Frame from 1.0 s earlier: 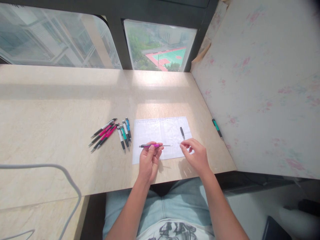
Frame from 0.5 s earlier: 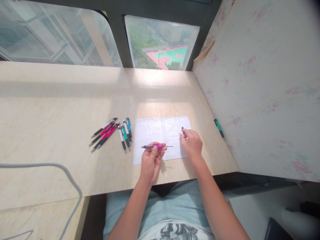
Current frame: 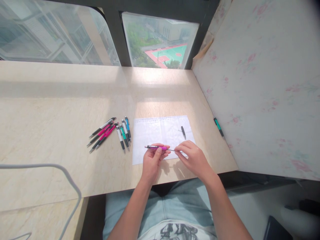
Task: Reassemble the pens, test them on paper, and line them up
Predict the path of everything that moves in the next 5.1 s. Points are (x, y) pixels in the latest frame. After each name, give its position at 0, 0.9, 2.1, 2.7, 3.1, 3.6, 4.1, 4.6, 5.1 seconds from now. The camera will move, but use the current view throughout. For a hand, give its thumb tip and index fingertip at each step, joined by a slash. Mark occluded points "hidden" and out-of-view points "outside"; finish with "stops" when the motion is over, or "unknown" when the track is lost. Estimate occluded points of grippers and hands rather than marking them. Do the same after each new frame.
pink pen barrel: (158, 147) (151, 146) (154, 150) (156, 150) (156, 149) (163, 145) (163, 143) (164, 130) (165, 133)
thin ink refill: (172, 150) (177, 132) stops
small white pen plunger: hidden hidden (173, 147) (173, 133) stops
left hand: (161, 148)/(162, 146) (154, 146)/(156, 144) (159, 151)/(159, 149) (160, 151)/(162, 149) (161, 151)/(161, 148) (166, 150)/(163, 139) (162, 152)/(165, 147) (159, 155)/(161, 152) (165, 164)/(167, 167)
right hand: (178, 152)/(175, 153) (180, 137)/(181, 139) (173, 147)/(172, 150) (174, 133)/(173, 134) (175, 135)/(172, 133) (172, 150)/(167, 149) (164, 145)/(165, 149) (164, 130)/(167, 131) (171, 155)/(176, 167)

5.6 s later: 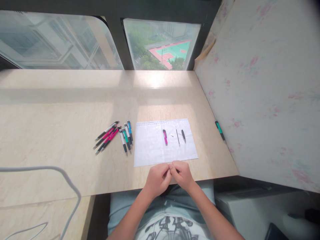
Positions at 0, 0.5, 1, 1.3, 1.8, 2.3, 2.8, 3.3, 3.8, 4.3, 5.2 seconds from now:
pink pen barrel: (165, 137) (165, 137) (165, 137) (165, 137) (165, 137) (165, 137) (160, 141) (157, 151) stops
small white pen plunger: (172, 135) (172, 135) (172, 135) (172, 135) (172, 135) (172, 135) (172, 135) (172, 135) (171, 136) (168, 150) (168, 151)
left hand: (170, 172)/(168, 179) (170, 171)/(167, 179) (169, 170)/(166, 178) (169, 170)/(166, 177) (169, 169)/(167, 176) (164, 160)/(166, 167) (163, 151)/(164, 151) (160, 153)/(162, 152) (158, 152)/(158, 151) (161, 151)/(160, 150) (161, 152)/(160, 151)
right hand: (170, 166)/(175, 178) (170, 165)/(175, 177) (170, 164)/(175, 176) (169, 164)/(175, 176) (170, 163)/(175, 174) (166, 146)/(170, 143) (166, 147)/(167, 146) (176, 143)/(174, 143) (171, 138)/(170, 139) (171, 152)/(167, 151) (171, 154)/(169, 156)

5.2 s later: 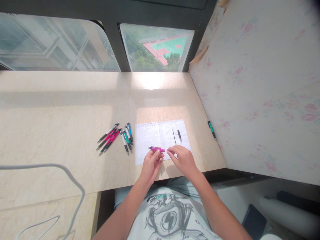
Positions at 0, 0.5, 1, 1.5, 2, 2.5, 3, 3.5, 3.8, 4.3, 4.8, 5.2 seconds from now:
pink pen barrel: (157, 149) (158, 149) (157, 148) (155, 149) (151, 146) (149, 146) (154, 147) (155, 148) (152, 147) stops
thin ink refill: (174, 137) (174, 137) (174, 136) (169, 138) (167, 144) (167, 146) (165, 149) (166, 150) (164, 147) stops
left hand: (161, 151)/(160, 150) (161, 151)/(161, 150) (159, 151)/(159, 149) (158, 150)/(157, 149) (153, 148)/(152, 146) (153, 148)/(152, 146) (156, 149)/(156, 148) (158, 149)/(158, 148) (155, 148)/(154, 147) stops
right hand: (169, 152)/(168, 154) (167, 153)/(166, 154) (176, 145)/(177, 144) (176, 143)/(175, 144) (178, 148)/(174, 148) (179, 148)/(175, 148) (174, 150)/(171, 151) (170, 151)/(169, 154) (178, 140)/(176, 140) (178, 135)/(176, 136) (174, 149)/(172, 150) (174, 149)/(171, 149)

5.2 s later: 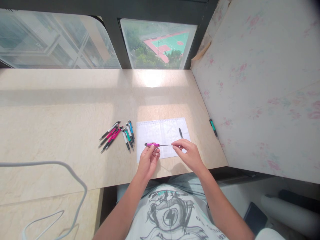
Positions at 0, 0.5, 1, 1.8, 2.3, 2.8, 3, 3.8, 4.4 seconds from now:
black pen grip with tip: (181, 133) (181, 133) (181, 133) (181, 133) (181, 133) (181, 133) (181, 133) (179, 132) (178, 142)
right hand: (176, 147)/(172, 147) (175, 147)/(171, 147) (176, 147)/(172, 147) (176, 147)/(172, 147) (173, 148)/(170, 149) (173, 149)/(170, 150) (173, 149)/(170, 145) (183, 137)/(182, 137) (184, 143)/(183, 141)

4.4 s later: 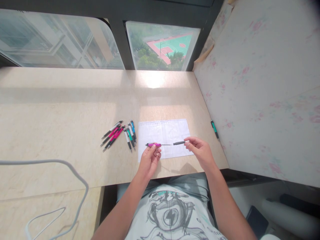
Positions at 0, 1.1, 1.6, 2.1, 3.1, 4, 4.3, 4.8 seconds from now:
black pen grip with tip: (179, 143) (171, 144) (172, 145) (172, 145) (172, 147) stops
left hand: (156, 146)/(156, 145) (161, 147)/(159, 144) (161, 148)/(160, 145) (160, 147)/(160, 146) (161, 148)/(161, 146) stops
right hand: (186, 143)/(184, 142) (178, 146)/(176, 144) (178, 147)/(177, 145) (179, 147)/(176, 146) (178, 147)/(181, 157) (178, 147)/(177, 150) (179, 145)/(179, 154) (177, 148)/(176, 153)

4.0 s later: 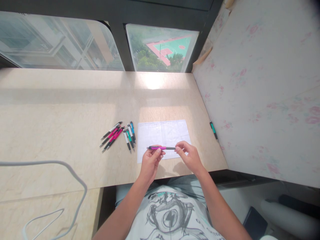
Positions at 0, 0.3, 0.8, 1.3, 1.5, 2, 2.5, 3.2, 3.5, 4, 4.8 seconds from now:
pink pen barrel: (157, 147) (157, 148) (157, 148) (156, 150) (156, 150) (157, 150) (167, 151) (184, 142) (187, 143) (192, 142) (192, 143)
black pen grip with tip: (171, 148) (172, 149) (170, 149) (170, 149) (170, 150) (170, 151) (164, 165) (178, 150) (181, 153) stops
left hand: (161, 150)/(160, 147) (161, 150)/(161, 148) (161, 150)/(160, 147) (161, 149)/(160, 148) (161, 150)/(161, 148) (161, 150)/(161, 149) (166, 150)/(166, 160) (159, 150)/(161, 148) stops
right hand: (177, 148)/(176, 151) (178, 146)/(178, 155) (176, 148)/(175, 154) (176, 148)/(177, 157) (176, 148)/(176, 157) (174, 149)/(176, 160) (168, 150)/(164, 148) (185, 139)/(185, 139) (189, 137)/(189, 140) (195, 138)/(195, 146) (197, 137)/(196, 146)

